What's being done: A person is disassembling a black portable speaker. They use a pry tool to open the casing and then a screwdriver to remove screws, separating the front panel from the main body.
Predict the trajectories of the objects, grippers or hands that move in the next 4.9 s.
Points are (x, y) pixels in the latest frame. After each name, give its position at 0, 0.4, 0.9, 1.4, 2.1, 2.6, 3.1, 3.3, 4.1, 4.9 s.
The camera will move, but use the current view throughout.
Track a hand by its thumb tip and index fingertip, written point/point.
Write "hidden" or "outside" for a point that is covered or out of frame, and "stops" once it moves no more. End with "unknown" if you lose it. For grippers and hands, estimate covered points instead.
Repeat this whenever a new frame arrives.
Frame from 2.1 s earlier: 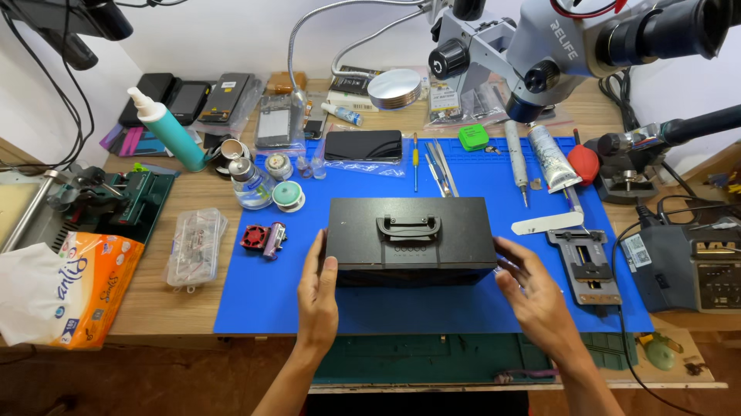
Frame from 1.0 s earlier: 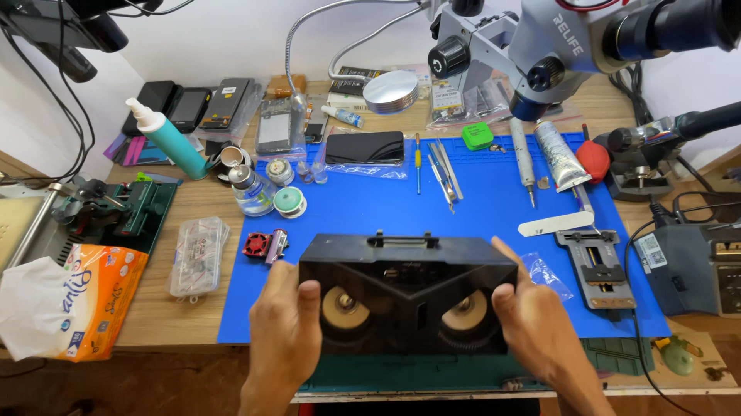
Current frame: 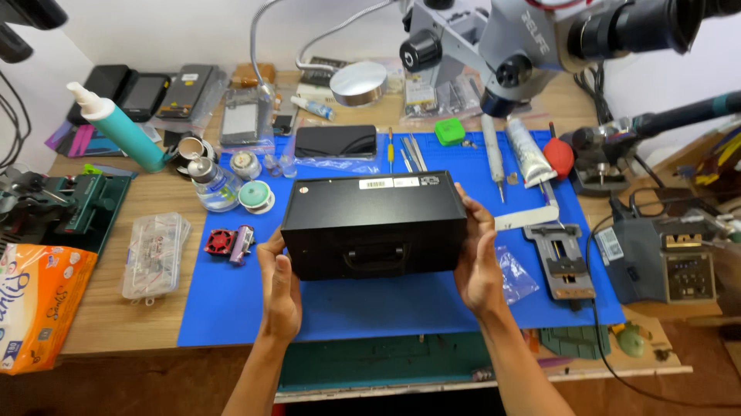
black portable speaker body: (374, 225) (376, 231) (381, 244) (382, 253) (373, 268) (371, 269) (278, 334) (275, 338) (384, 248) (384, 249)
pull-out drawer with teal mat: (463, 361) (463, 361) (463, 361) (463, 361) (463, 361) (463, 361) (463, 361) (463, 361) (463, 361) (468, 392)
left hand: (282, 265)/(289, 236) (279, 256)/(287, 222) (275, 263)/(293, 225) (294, 267)/(289, 217) (254, 252)/(270, 247) (247, 283)/(293, 259) (115, 279)/(218, 257) (118, 279)/(203, 263) (282, 229)/(293, 203) (284, 271)/(296, 246)
right hand: (493, 238)/(465, 205) (494, 248)/(464, 209) (502, 243)/(468, 225) (481, 250)/(470, 215) (494, 245)/(466, 255) (489, 235)/(458, 207) (388, 399)/(376, 351) (380, 400)/(369, 364) (476, 215)/(450, 201) (416, 362)/(426, 366)

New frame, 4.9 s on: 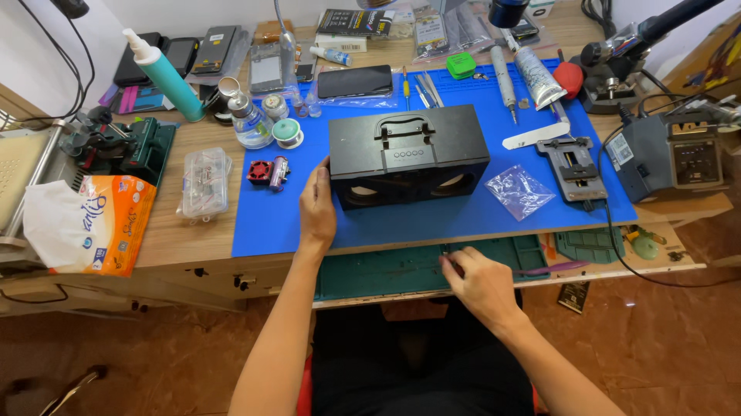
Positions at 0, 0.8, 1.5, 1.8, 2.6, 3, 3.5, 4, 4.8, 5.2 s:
black portable speaker body: (408, 154) (408, 154) (408, 154) (408, 154) (408, 154) (408, 154) (408, 154) (408, 154) (398, 147) (398, 138)
black-handled pry blade: hidden (470, 254) (474, 270) (480, 274) hidden hidden hidden hidden (492, 167) (498, 145)
thin metal spudger: hidden (464, 310) (464, 310) (464, 310) (455, 281) (497, 191) (475, 194) stops
pull-out drawer with teal mat: (492, 268) (498, 313) (510, 320) (510, 320) (510, 320) (510, 320) (510, 313) (495, 272) (489, 255) (489, 255)
left hand: (322, 175)/(330, 160) (322, 194)/(330, 178) (321, 190)/(328, 177) (319, 190)/(327, 177) (324, 193)/(320, 178) (327, 195)/(323, 181) (339, 200)/(337, 176) (336, 201)/(334, 178) (329, 163)/(318, 139) (465, 184)/(456, 134)
right hand: (443, 263)/(452, 266) (456, 367)/(475, 367) (471, 286)/(483, 265) (473, 283)/(486, 268) (460, 297)/(473, 298) (495, 173)/(501, 174) (461, 386)/(486, 390) (467, 313)/(470, 308) (479, 166)/(490, 166) (488, 161)/(484, 148)

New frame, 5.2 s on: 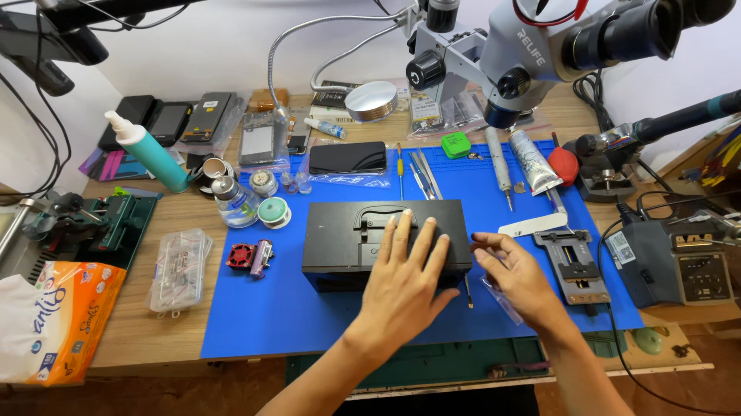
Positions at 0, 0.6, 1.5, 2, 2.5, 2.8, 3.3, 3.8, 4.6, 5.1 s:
black portable speaker body: (386, 243) (387, 240) (386, 239) (388, 240) (390, 240) (385, 231) (428, 218) (408, 213) stops
black-handled pry blade: (491, 251) (495, 264) (471, 266) (484, 266) (496, 254) (490, 262) (476, 204) (507, 217) (477, 236) (467, 238)
left hand: (457, 297)/(446, 245) (454, 286)/(457, 266) (454, 287)/(458, 265) (455, 288)/(459, 266) (418, 266)/(400, 238) (337, 239)/(307, 217) (355, 263)/(369, 270) (436, 269)/(369, 232) (457, 251)/(410, 237) (454, 256)/(411, 237)
right hand: (480, 262)/(476, 244) (485, 271)/(480, 272) (482, 276)/(476, 271) (479, 277)/(476, 272) (501, 243)/(490, 255) (496, 246)/(490, 260) (479, 213)/(474, 221) (497, 223)/(493, 220) (470, 244)/(468, 245) (471, 249)/(467, 247)

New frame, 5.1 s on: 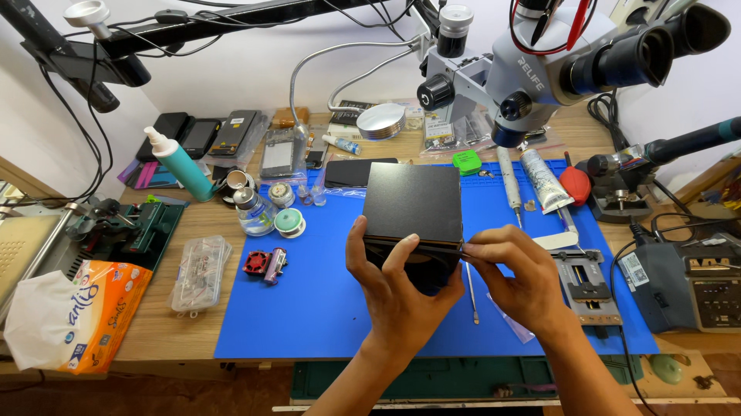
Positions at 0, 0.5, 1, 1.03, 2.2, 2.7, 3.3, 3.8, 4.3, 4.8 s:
black portable speaker body: (413, 220) (363, 242) (373, 259) (372, 260) (373, 261) (375, 262) (372, 264) (365, 253) (371, 213) (389, 229)
black-handled pry blade: (468, 251) (460, 278) (466, 279) (464, 280) (459, 303) (461, 304) (468, 301) (466, 298) (481, 278) (458, 292)
left hand: (455, 267)/(411, 247) (317, 252)/(272, 252) (326, 290)/(302, 299) (326, 290)/(302, 299) (433, 326)/(438, 309) (437, 329)/(440, 311) (433, 322)/(417, 276) (414, 301)/(427, 277) (400, 280)/(314, 225) (418, 296)/(323, 246)
right hand: (471, 261)/(468, 259) (466, 268)/(462, 282) (463, 281)/(460, 290) (462, 282)/(458, 288) (469, 314)/(463, 309) (474, 313)/(462, 309) (475, 298)/(465, 304) (471, 284)/(463, 298) (467, 284)/(463, 274) (440, 291)/(439, 292)

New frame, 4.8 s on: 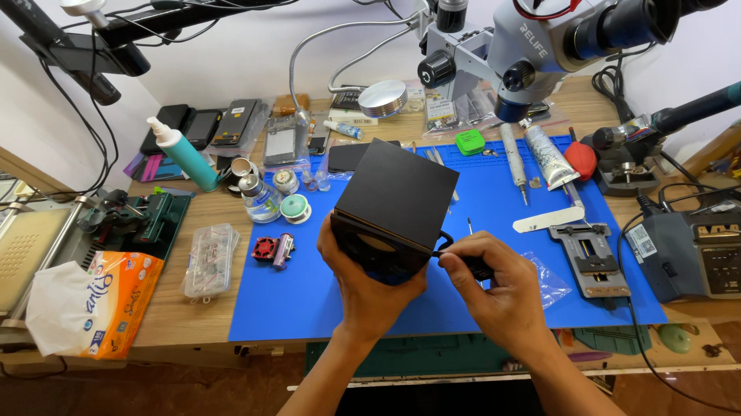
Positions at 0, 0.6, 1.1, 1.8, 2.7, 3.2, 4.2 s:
black portable speaker body: (395, 206) (389, 205) (384, 203) (361, 202) (358, 206) (377, 235) (376, 248)
black speaker front panel: hidden hidden hidden hidden hidden (342, 264) (339, 290)
black-handled pry blade: (465, 263) (438, 252) (430, 246) (425, 279) (489, 221) (506, 216) (506, 216)
left hand: (426, 272)/(330, 224) (424, 267)/(321, 213) (420, 269)/(319, 216) (397, 262)/(319, 202) (398, 261)/(286, 216) (363, 250)/(318, 207) (322, 252)/(338, 240)
right hand: (448, 264)/(447, 266) (434, 259)/(433, 261) (435, 252)/(428, 258) (408, 280)/(403, 280) (475, 225)/(477, 223) (428, 251)/(412, 186) (450, 229)/(422, 217)

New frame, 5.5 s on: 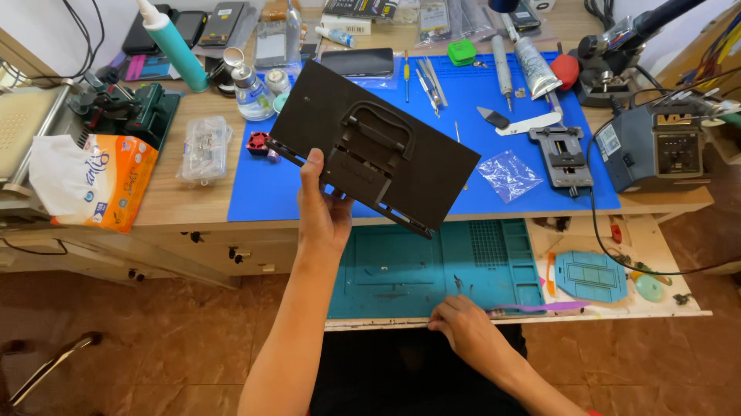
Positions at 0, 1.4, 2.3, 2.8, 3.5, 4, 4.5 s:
black portable speaker body: (374, 147) (441, 259) (469, 238) (475, 238) (457, 269) (452, 272) (475, 249)
black speaker front panel: (350, 192) (389, 277) (371, 289) (359, 283) (361, 293) (357, 290) (359, 317)
pull-out drawer with teal mat: (498, 272) (489, 300) stops
left hand: (317, 159)/(331, 156) (422, 333)/(387, 231) (404, 340)/(352, 241) (370, 310)/(346, 227) (345, 275)/(357, 236) (334, 255)/(357, 235) (391, 356)/(337, 268)
right hand: (434, 327)/(437, 332) (464, 326)/(471, 200) (485, 297)/(511, 188) (491, 280)/(503, 202) (473, 242)/(459, 211) (468, 237)/(459, 200) (481, 325)/(518, 208)

